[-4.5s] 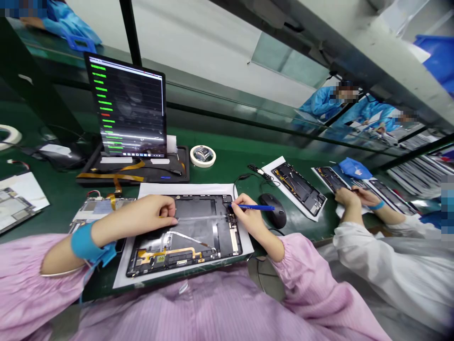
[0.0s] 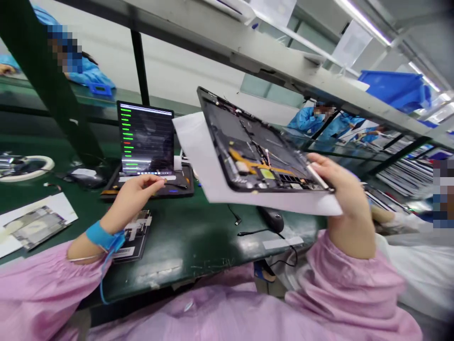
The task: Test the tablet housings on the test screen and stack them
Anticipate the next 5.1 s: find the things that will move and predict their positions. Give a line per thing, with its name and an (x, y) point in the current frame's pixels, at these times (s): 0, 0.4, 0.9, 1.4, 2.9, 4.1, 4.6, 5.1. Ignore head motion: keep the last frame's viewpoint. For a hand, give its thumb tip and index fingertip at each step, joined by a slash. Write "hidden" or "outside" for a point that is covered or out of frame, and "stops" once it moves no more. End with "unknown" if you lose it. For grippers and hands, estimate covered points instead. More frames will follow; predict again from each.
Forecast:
black tablet housing on white foam sheet: (261, 152) (193, 232) (196, 231) (199, 228) (199, 228) (202, 240) stops
black USB cable: (250, 232) hidden hidden hidden hidden (253, 217) (248, 221) (248, 228)
orange flex cable: (155, 187) (141, 179) (173, 210) (181, 221) (169, 219) hidden hidden hidden
left hand: (166, 182)/(165, 183) (150, 171)/(149, 171) (179, 208)/(179, 212) (176, 217)/(178, 222) (165, 165)/(160, 151) (208, 201)/(199, 206) (210, 204)/(202, 207) (213, 204)/(206, 205)
right hand: (301, 170)/(297, 161) (234, 215)/(233, 202) (227, 219)/(223, 202) (185, 220)/(187, 219) (189, 216)/(189, 217) (252, 229)/(247, 224) (247, 223)/(244, 223) (247, 229)/(244, 230)

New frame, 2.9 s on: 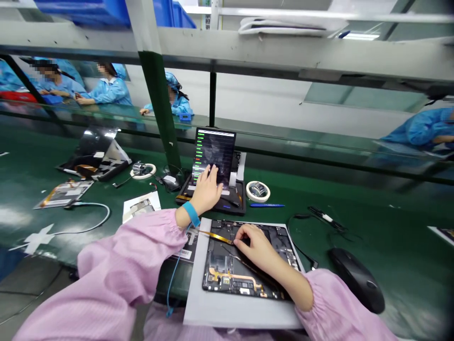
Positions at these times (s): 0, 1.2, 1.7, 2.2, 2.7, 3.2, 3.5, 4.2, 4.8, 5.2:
black tablet housing on white foam sheet: (250, 260) (251, 276) (250, 276) (249, 276) (261, 283) (249, 275) (250, 280) stops
black USB cable: hidden (323, 273) (315, 277) (315, 289) (317, 291) (328, 294) (318, 302) (315, 296) (312, 291) (311, 291)
left hand: (221, 184)/(219, 170) (259, 230)/(248, 232) (261, 234)/(251, 234) (264, 235)/(256, 234) (277, 243)/(267, 239) (272, 246)/(262, 244) (271, 246)/(261, 246) (274, 246)/(267, 243) (198, 182)/(193, 178) (192, 178)/(193, 173)
right hand: (237, 241)/(238, 243) (321, 292)/(311, 279) (312, 277)/(306, 275) (313, 288)/(307, 287) (317, 297)/(303, 285) (323, 298)/(315, 288) (317, 305)/(307, 295) (311, 299)/(305, 293) (308, 298)/(304, 287) (307, 297)/(304, 286)

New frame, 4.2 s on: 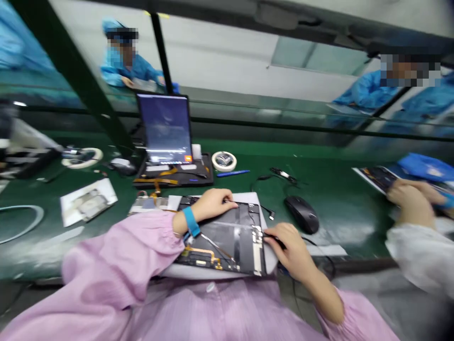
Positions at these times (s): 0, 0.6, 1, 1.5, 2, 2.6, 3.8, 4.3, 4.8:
black USB cable: (270, 235) (268, 232) (268, 232) (268, 232) (269, 233) (270, 236) (271, 248) stops
black cable with right-angle plug: (267, 208) (267, 208) (267, 208) (267, 208) (267, 208) (267, 208) (279, 223) (269, 229) (274, 229)
left hand: (239, 205)/(234, 203) (158, 158)/(152, 155) (150, 154)/(150, 149) (147, 134)/(147, 139) unknown
right hand: (267, 238)/(264, 235) (266, 237)/(264, 231) (266, 237)/(264, 230) (266, 237)/(264, 230) (266, 237)/(264, 231) (266, 236)/(262, 231) (287, 231)/(280, 223) (264, 227)/(265, 230) (283, 215)/(284, 210)

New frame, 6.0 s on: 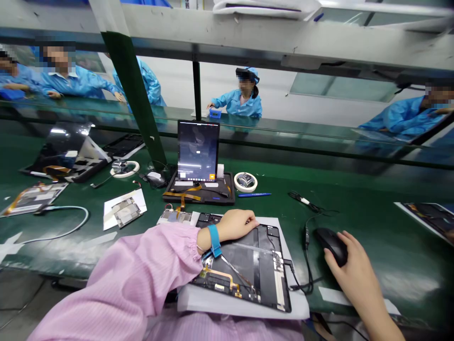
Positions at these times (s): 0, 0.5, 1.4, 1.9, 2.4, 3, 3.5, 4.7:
black tablet housing on white foam sheet: (243, 262) (243, 263) (235, 262) (235, 262) (236, 261) (243, 263) (242, 263) (229, 260)
blue pen: (254, 194) (254, 194) (254, 194) (254, 194) (254, 194) (254, 194) (254, 194) (305, 222)
black cable with right-angle plug: (294, 271) (294, 271) (290, 255) (286, 253) (284, 244) stops
left hand: (258, 223)/(254, 225) (258, 223)/(253, 225) (257, 225)/(251, 229) (257, 225)/(251, 229) (257, 225)/(251, 228) (258, 224)/(253, 225) (258, 224)/(253, 225) (182, 175)/(178, 174)
right hand: (326, 248)/(335, 233) (326, 248)/(336, 233) (295, 267)/(293, 265) (285, 267)/(283, 262) (329, 252)/(333, 241) (320, 245)/(329, 229) (299, 258)/(297, 244) (276, 208)/(279, 206)

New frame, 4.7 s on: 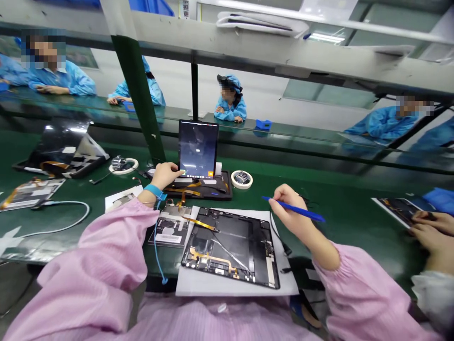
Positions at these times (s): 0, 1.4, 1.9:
blue pen: (294, 209) (299, 229) (245, 193)
orange flex cable: (204, 224) (212, 230) (213, 229)
left hand: (182, 171)/(178, 170) (209, 230)/(208, 233) (212, 230)/(212, 233)
right hand: (270, 199)/(272, 198) (274, 223)/(276, 229) (252, 185)/(247, 179)

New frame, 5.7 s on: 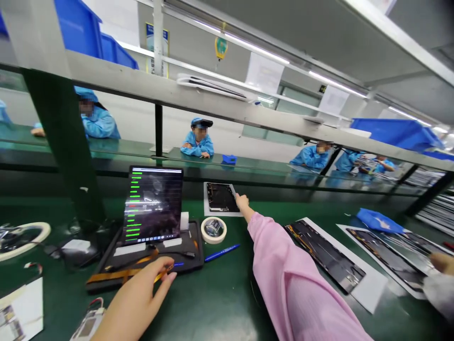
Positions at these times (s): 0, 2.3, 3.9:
black tablet housing on white foam sheet: (221, 197) (208, 207) (208, 207)
black tablet housing on white foam sheet: (325, 254) (322, 244) (210, 265)
orange flex cable: (165, 273) (160, 291) hidden
left hand: (172, 272)/(173, 265) (175, 286)/(173, 281) unknown
right hand: (234, 191)/(237, 191) (354, 256)/(350, 253) (282, 270)/(289, 287)

